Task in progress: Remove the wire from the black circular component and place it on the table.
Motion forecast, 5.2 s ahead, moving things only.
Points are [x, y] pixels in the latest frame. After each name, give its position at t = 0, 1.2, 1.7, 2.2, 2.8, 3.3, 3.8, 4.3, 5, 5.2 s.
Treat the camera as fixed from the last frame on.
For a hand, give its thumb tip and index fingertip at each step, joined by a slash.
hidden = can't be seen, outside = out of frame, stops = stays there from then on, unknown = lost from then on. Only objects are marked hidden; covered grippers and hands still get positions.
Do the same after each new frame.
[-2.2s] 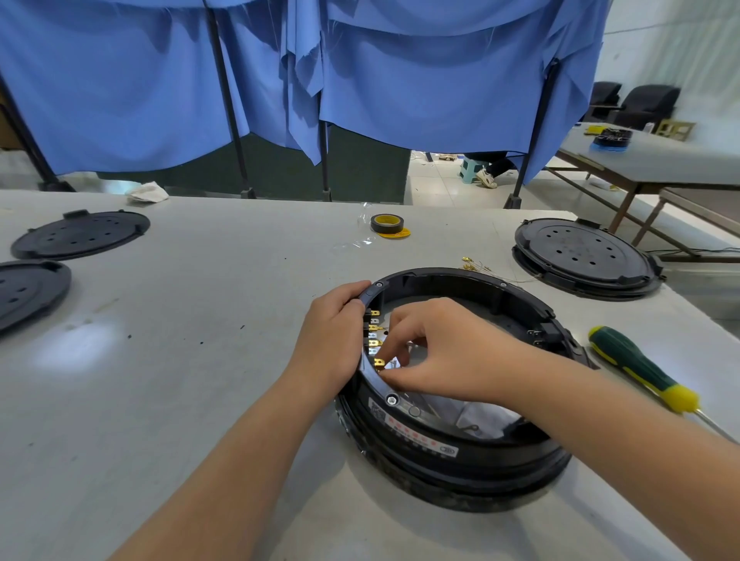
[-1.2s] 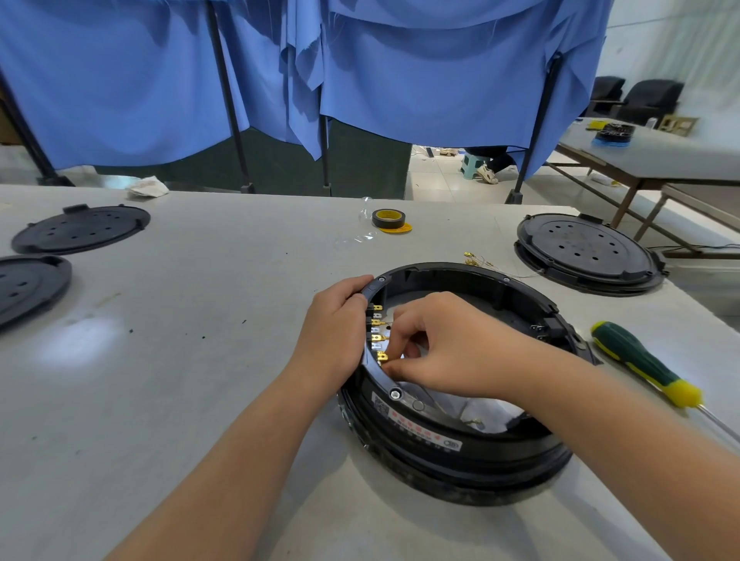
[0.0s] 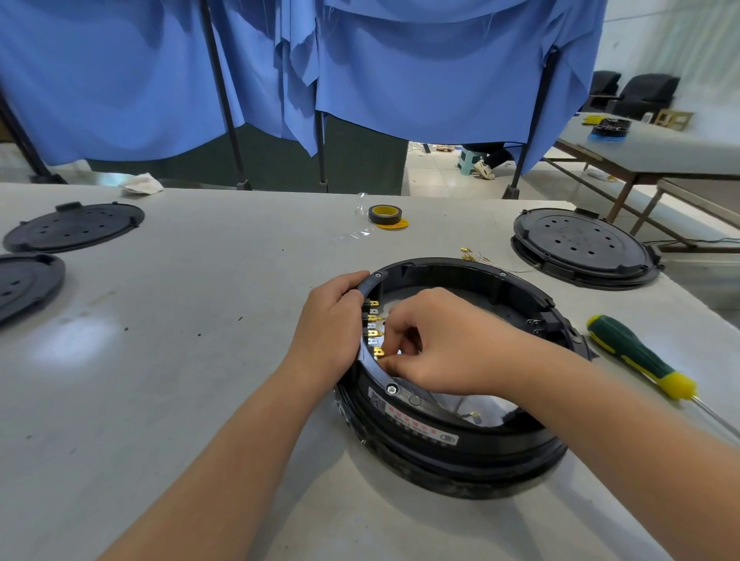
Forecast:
left hand: [354, 293]/[376, 270] [374, 308]/[370, 260] [377, 307]/[379, 249] [380, 308]/[379, 247] [377, 309]/[382, 253] [378, 308]/[380, 249] [379, 308]/[379, 245] [379, 309]/[375, 243] [378, 310]/[369, 238] [378, 309]/[369, 240]
right hand: [375, 361]/[393, 369] [385, 366]/[396, 364] [396, 360]/[414, 359] [402, 360]/[409, 360] [390, 365]/[401, 365] [392, 357]/[411, 363] [395, 358]/[412, 363] [402, 359]/[415, 363] [405, 357]/[422, 361] [412, 353]/[430, 356]

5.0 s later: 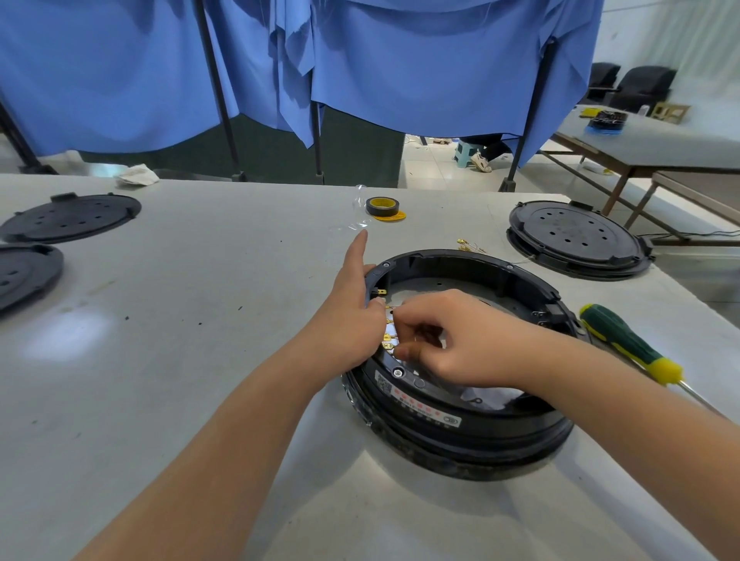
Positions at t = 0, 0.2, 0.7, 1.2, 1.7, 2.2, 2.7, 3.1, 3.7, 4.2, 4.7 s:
short white wire with brass terminal: hidden hidden [409, 316] [488, 218] [509, 232] [480, 253] hidden hidden hidden hidden hidden
left hand: [376, 299]/[367, 229] [377, 298]/[368, 231] [377, 296]/[364, 234] [374, 297]/[366, 239] [377, 295]/[372, 240] [375, 296]/[373, 240] [372, 294]/[376, 255] [363, 288]/[375, 257] stops
right hand: [403, 345]/[420, 348] [410, 341]/[427, 343] [404, 322]/[419, 330] [453, 188]/[454, 194] [475, 215]/[476, 216] [468, 252]/[469, 247] [411, 251]/[411, 249] [392, 302]/[379, 303] [374, 311]/[378, 313] [374, 309]/[378, 313] [380, 307]/[383, 310]

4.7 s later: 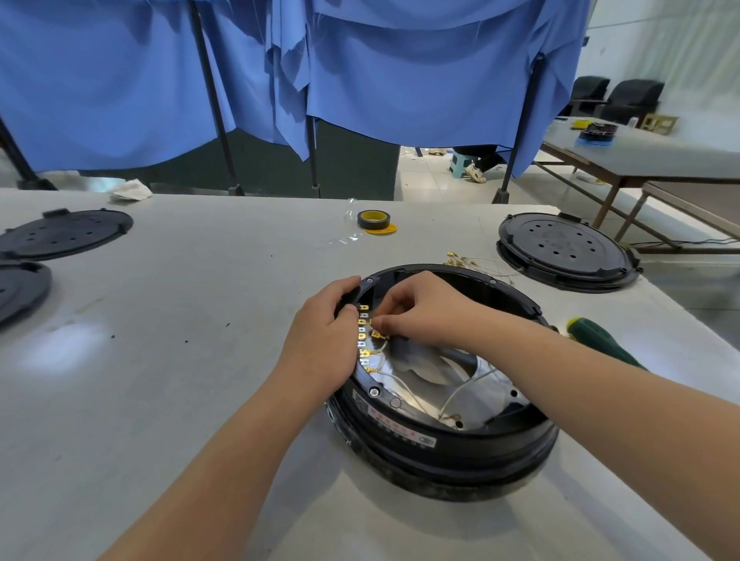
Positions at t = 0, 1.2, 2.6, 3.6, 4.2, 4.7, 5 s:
branched white wire with brass terminals: [409, 392] [411, 394] [411, 398] [375, 353] stops
right hand: [366, 322]/[369, 326] [359, 357]/[358, 358] [362, 369]/[369, 372] [365, 366]/[377, 376] stops

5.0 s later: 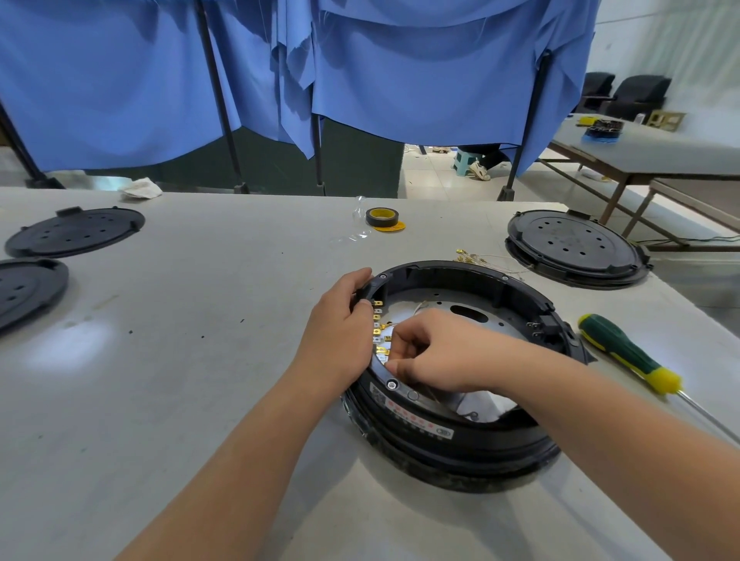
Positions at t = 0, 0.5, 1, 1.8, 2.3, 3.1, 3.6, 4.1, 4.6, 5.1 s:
branched white wire with brass terminals: [388, 349] [439, 380] [437, 395] [446, 379] [448, 386] [459, 367] [439, 298] [466, 194] [504, 238] [488, 262]
right hand: [378, 364]/[394, 370] [379, 363]/[397, 361] [380, 364]/[397, 367] [383, 364]/[401, 369] [388, 363]/[406, 366] [417, 343]/[429, 350] [403, 300]/[414, 307] [432, 232]/[437, 230] [476, 237]/[478, 234] [474, 258]/[473, 253]

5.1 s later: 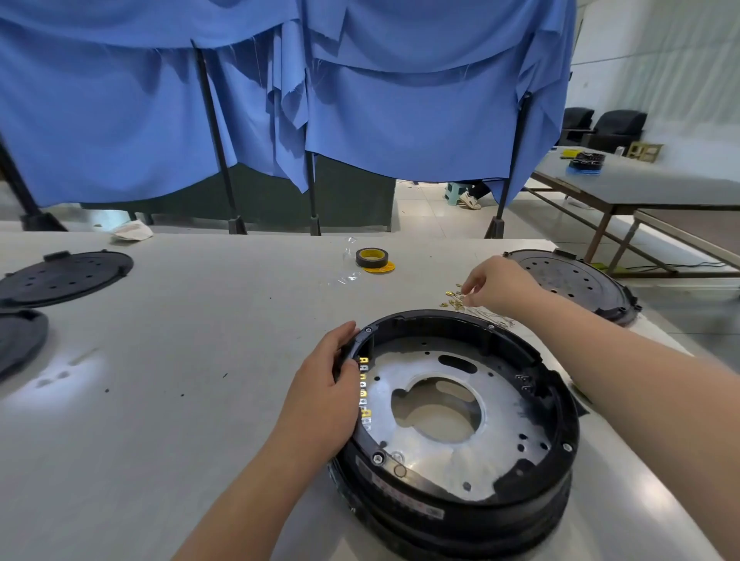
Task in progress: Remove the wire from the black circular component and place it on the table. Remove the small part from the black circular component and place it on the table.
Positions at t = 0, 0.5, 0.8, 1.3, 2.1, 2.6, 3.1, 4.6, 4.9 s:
black circular housing: [453, 434] [455, 435] [449, 436] [444, 435] [424, 434] [406, 439] [399, 436] [400, 440] [395, 436]
small black socket part: [531, 381] [531, 381] [531, 381] [531, 381] [531, 381] [531, 381] [525, 386] [523, 359] [527, 359]
left hand: [346, 355]/[356, 316] [347, 356]/[357, 316] [346, 355]/[356, 316] [344, 358]/[354, 319] [328, 351]/[343, 311] [480, 353]/[478, 368] [505, 341]/[499, 399] [465, 311]/[467, 315] [476, 326]/[482, 322]
right hand: [462, 303]/[462, 297] [455, 294]/[453, 291] [454, 276]/[447, 278] [430, 360]/[415, 362] [491, 377]/[503, 325] [500, 378]/[492, 334] [523, 381]/[495, 334] [508, 350]/[495, 346] [507, 349]/[500, 348]

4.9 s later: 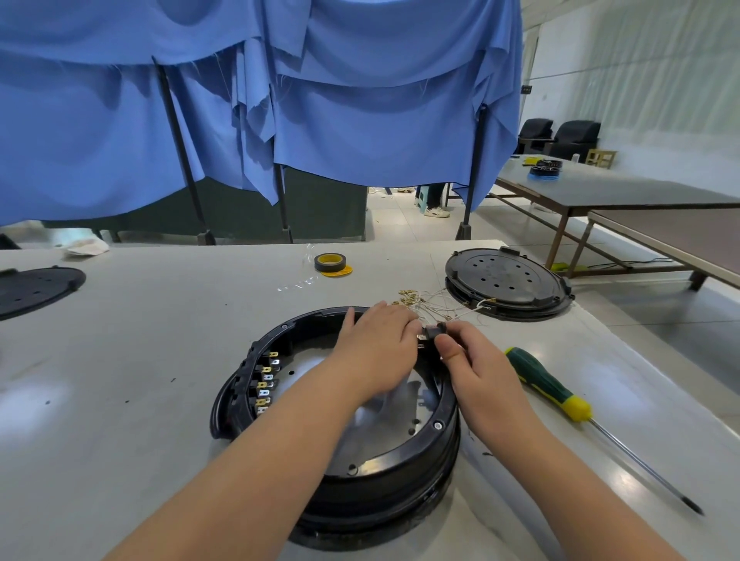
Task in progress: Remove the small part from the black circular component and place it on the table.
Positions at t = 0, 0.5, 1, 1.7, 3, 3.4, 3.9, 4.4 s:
black circular housing: [339, 426] [341, 426] [342, 423] [344, 419] [385, 404] [394, 407] [397, 410] [408, 413]
small black socket part: [431, 335] [433, 336] [493, 295] [447, 316] hidden hidden hidden hidden
left hand: [411, 316]/[420, 314] [419, 318]/[424, 316] [437, 325]/[419, 310] [439, 353]/[418, 307] [269, 350]/[278, 370] [287, 366]/[295, 381] [297, 380]/[302, 377] [312, 396]/[315, 391]
right hand: [435, 335]/[428, 334] [439, 334]/[431, 333] [491, 298]/[495, 282] [433, 325]/[442, 312] [450, 337]/[444, 318] [444, 325]/[439, 307] [304, 332]/[329, 369] [335, 366]/[336, 382]

